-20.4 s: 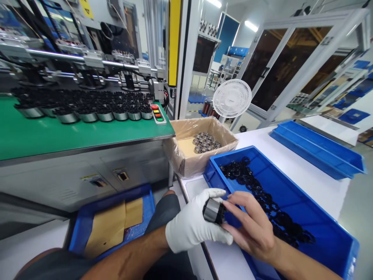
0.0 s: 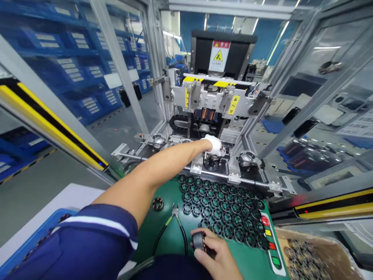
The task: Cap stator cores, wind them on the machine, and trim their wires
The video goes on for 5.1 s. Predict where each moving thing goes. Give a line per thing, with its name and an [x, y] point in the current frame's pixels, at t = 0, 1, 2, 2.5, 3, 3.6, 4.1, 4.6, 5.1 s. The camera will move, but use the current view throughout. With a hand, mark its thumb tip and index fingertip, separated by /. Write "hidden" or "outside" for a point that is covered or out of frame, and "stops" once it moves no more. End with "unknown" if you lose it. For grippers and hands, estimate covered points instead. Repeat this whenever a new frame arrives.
copper-wound stator: [219, 149] [135, 223] stops
copper-wound stator: [199, 240] [150, 219] stops
black-capped stator core: hidden [188, 211] [162, 136] [160, 139] [157, 140] stops
black-capped stator core: hidden hidden hidden hidden hidden [196, 212] [187, 145] stops
left hand: [221, 154]/[219, 150] [143, 226]/[142, 218] [131, 227]/[126, 214] [133, 226]/[129, 214] [133, 224]/[130, 214] [137, 224]/[135, 213] stops
right hand: [194, 253]/[192, 258] [188, 215]/[186, 214] [154, 139]/[155, 137] [155, 141]/[157, 139] [160, 146]/[153, 143] [192, 217]/[192, 217] [186, 150]/[186, 151] [188, 146]/[186, 146] [192, 148]/[186, 149]

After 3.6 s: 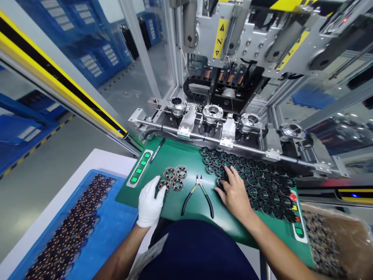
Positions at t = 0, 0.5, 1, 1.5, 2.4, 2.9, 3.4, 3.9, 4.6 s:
black-capped stator core: [222, 183] [220, 109] [215, 108] [212, 110] stops
black-capped stator core: hidden hidden hidden hidden [230, 196] [231, 196] [256, 138] [256, 115] [252, 117]
right hand: [217, 187]/[217, 186] [219, 116]/[218, 117] [215, 112]/[213, 112] [220, 115]/[211, 116] [231, 200]/[229, 194] [232, 198]/[231, 195] [257, 147]/[255, 146] [255, 120]/[252, 120] [261, 125]/[247, 121]

